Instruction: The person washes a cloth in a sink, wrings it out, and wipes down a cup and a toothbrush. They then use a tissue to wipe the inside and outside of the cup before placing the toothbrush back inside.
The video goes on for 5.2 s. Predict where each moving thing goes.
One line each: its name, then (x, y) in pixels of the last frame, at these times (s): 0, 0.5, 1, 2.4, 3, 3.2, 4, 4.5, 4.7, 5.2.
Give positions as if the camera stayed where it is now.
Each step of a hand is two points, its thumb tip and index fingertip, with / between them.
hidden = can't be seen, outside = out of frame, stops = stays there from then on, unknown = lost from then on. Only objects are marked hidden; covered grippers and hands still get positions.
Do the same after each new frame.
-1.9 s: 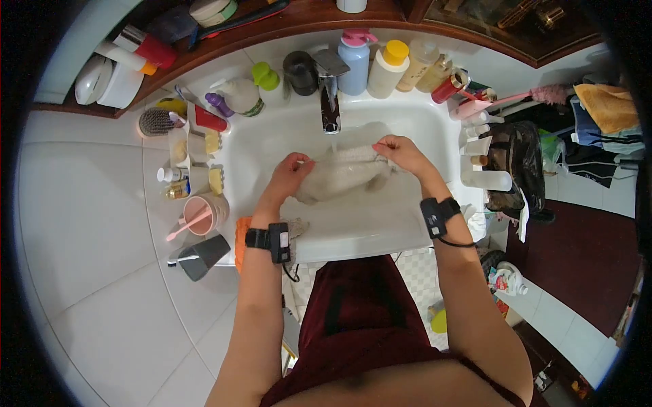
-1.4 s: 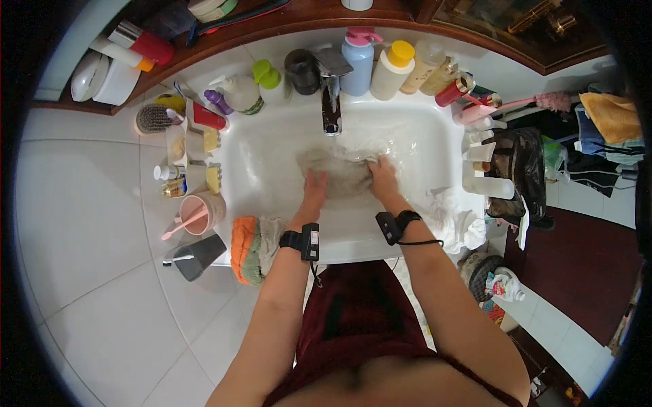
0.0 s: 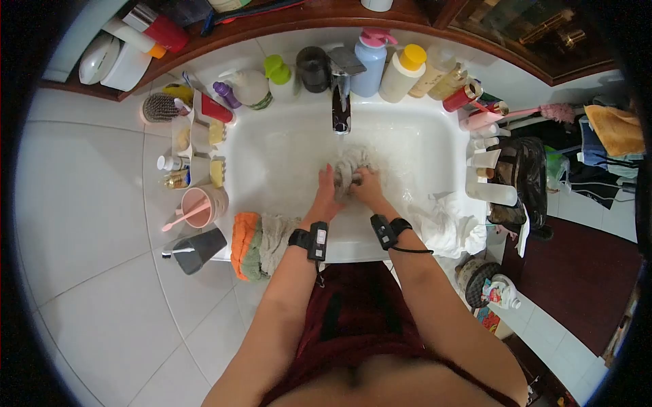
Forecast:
off-white washcloth: (348, 171) (330, 180) (347, 177) (339, 164) (343, 155) (345, 154) (344, 149) (344, 152) (348, 157) (342, 168)
chrome faucet handle: (346, 61) (346, 61) (346, 61) (346, 61) (346, 61) (346, 61) (340, 67) (348, 76) stops
left hand: (337, 178)/(327, 169) (324, 170)/(331, 163) (326, 192)/(309, 179) (324, 146)/(337, 145) (361, 160)/(360, 149) (363, 158)/(361, 148) (348, 141)/(350, 134) (348, 142)/(349, 133) (354, 162)/(359, 154) (362, 194)/(353, 182)
right hand: (347, 184)/(356, 171) (320, 182)/(324, 177) (348, 190)/(343, 164) (342, 169)/(342, 146) (338, 137)/(333, 142) (338, 136)/(337, 137) (353, 99)/(350, 68) (363, 120)/(365, 91) (364, 138)/(349, 135) (327, 175)/(336, 169)

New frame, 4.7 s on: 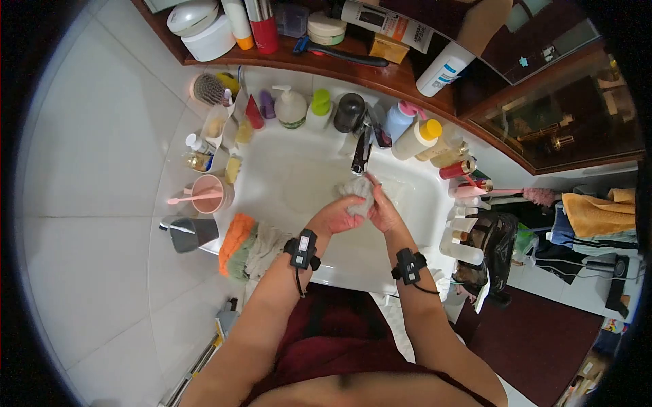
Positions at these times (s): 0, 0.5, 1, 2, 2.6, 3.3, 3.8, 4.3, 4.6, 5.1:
off-white washcloth: (358, 194) (346, 201) (337, 214) (343, 213) (338, 210) (327, 234) (333, 251) (346, 261) (363, 261) (366, 257)
left hand: (362, 200)/(366, 194) (357, 228)/(351, 217) (347, 234)/(342, 234) (355, 239)/(353, 241) (345, 242)/(338, 235) (319, 239)/(319, 217) (314, 253)/(312, 244) (338, 266)/(344, 254) (356, 268)/(360, 254) (347, 250)/(342, 230)
right hand: (376, 184)/(362, 177) (332, 204)/(340, 202) (336, 204)/(337, 197) (343, 202)/(338, 204) (339, 207)/(337, 208) (350, 248)/(343, 231) (362, 268)/(360, 260) (348, 290)/(353, 267) (381, 295)/(388, 270) (410, 258)/(420, 252)

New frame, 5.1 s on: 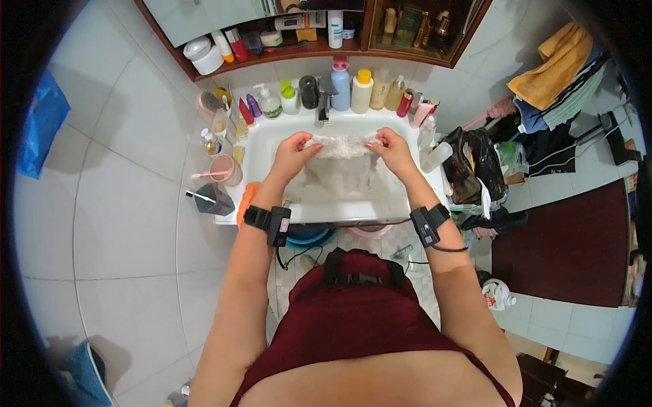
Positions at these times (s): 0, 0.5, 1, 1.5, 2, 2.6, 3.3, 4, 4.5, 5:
off-white washcloth: (342, 163) (331, 164) (314, 215) (319, 212) stops
white tissue: (410, 198) (410, 198) (410, 198) (410, 198) (410, 198) (410, 198) (410, 198) (410, 198) (411, 194) (391, 192)
left hand: (317, 145)/(311, 135) (300, 158)/(298, 153) (291, 202)/(291, 199) (314, 210)/(310, 197) stops
right hand: (370, 144)/(376, 138) (360, 157)/(363, 154) (336, 204)/(339, 203) (325, 212)/(327, 202) (332, 165)/(333, 160) (329, 155)/(328, 153) (336, 160)/(341, 155) (355, 198)/(360, 194) (381, 194)/(385, 187) (396, 177)/(391, 176)

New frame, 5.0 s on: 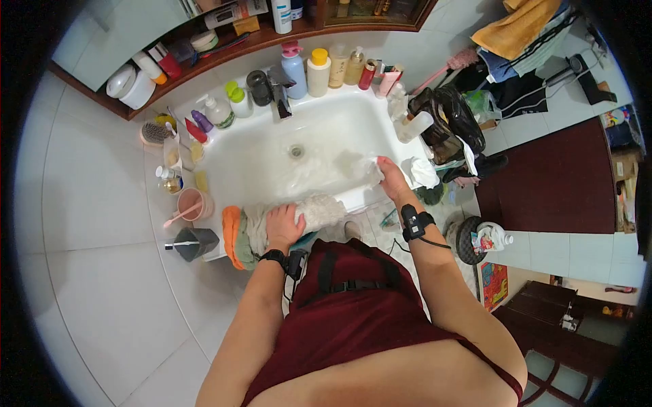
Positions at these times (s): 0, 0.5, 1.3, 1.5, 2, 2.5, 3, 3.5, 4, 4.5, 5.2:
white tissue: (371, 170) (339, 141) (306, 124) (300, 128) (294, 129) (311, 118) (307, 98) (315, 126) (323, 156) (322, 153) (312, 157)
left hand: (301, 216)/(295, 206) (300, 216)/(293, 205) (299, 215)/(290, 205) (298, 217)/(291, 205) (298, 216)/(291, 204) (298, 216)/(291, 206) (298, 217)/(291, 205) (299, 216)/(291, 206) (297, 197)/(287, 184) (325, 170)/(322, 160) (309, 163)/(307, 162)
right hand: (379, 159)/(373, 158) (344, 120)/(337, 123) (305, 101)/(291, 105) (289, 111)/(283, 111) (282, 110)/(276, 113) (297, 103)/(296, 104) (290, 93)/(291, 82) (323, 128)/(324, 144) (324, 136)/(316, 143) (329, 134)/(323, 150) (316, 163)/(309, 154)

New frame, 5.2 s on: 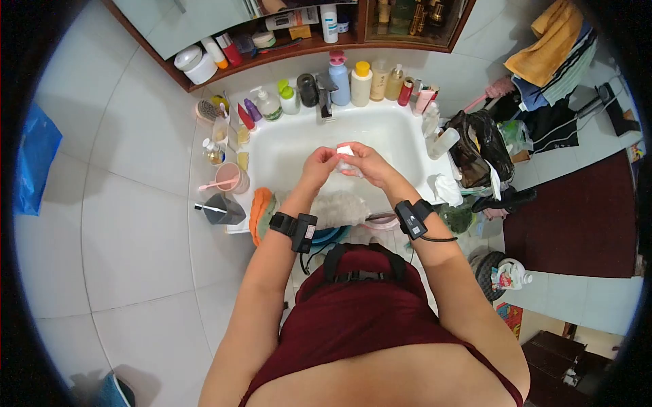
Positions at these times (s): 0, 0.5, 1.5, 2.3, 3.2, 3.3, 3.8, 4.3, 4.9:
white tissue: (345, 158) (330, 170) (329, 159) (337, 153) (298, 174) (302, 172) (344, 133) (361, 126) (357, 142)
dark gray cup: (222, 210) (222, 210) (222, 210) (222, 210) (246, 183) (269, 179) (315, 152) (320, 112) (312, 121)
white toothbrush with black bristles: (209, 208) (209, 208) (209, 208) (209, 208) (239, 171) (259, 162) (314, 119) (317, 87) (296, 83)
left hand: (338, 156)/(337, 155) (311, 153)/(313, 153) (306, 145)/(305, 144) (300, 179)/(298, 169) (258, 194)/(224, 179) (277, 192)/(242, 168) (324, 162)/(292, 123) (341, 124)/(306, 97) (328, 120)/(295, 98)
right hand: (343, 154)/(339, 147) (342, 147)/(338, 156) (343, 141)/(342, 138) (322, 148)/(317, 141) (290, 167)/(274, 154) (292, 151)/(273, 143) (323, 105)/(301, 115) (332, 129)/(341, 107) (338, 140)/(337, 127)

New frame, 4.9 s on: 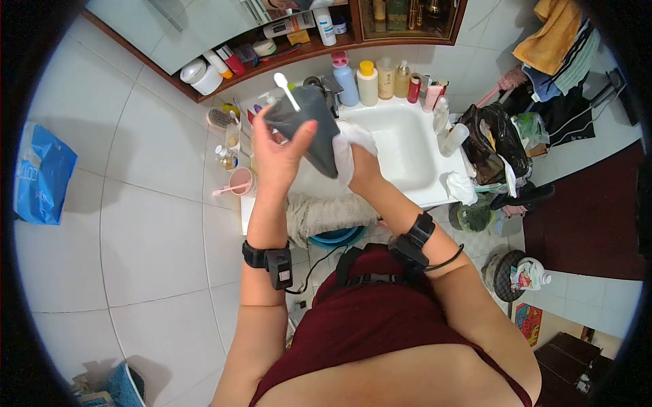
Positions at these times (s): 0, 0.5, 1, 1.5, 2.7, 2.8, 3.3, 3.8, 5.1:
white tissue: (352, 146) (348, 147) (358, 131) (371, 109) (336, 111) (327, 105) (376, 95) (380, 83) (374, 96)
dark gray cup: (308, 127) (311, 136) (319, 139) (328, 151) (317, 126) (327, 139) (322, 135) (327, 115) (340, 136)
white toothbrush with black bristles: (287, 92) (303, 108) (293, 100) (306, 100) (326, 73) (344, 63) (324, 72) (325, 49) (342, 64)
left hand: (317, 127)/(286, 107) (328, 139)/(295, 119) (322, 142)/(305, 119) (333, 154)/(318, 123) (340, 136)/(304, 106) (346, 137)/(311, 106) (322, 132)/(313, 109) (339, 137)/(316, 92) (347, 169)/(331, 122)
right hand: (333, 145)/(332, 132) (323, 156)/(328, 126) (341, 132)/(331, 119) (357, 127)/(344, 98) (333, 115)/(328, 96) (325, 113)/(322, 92) (359, 110)/(357, 86) (353, 93)/(349, 78) (361, 113)/(346, 82)

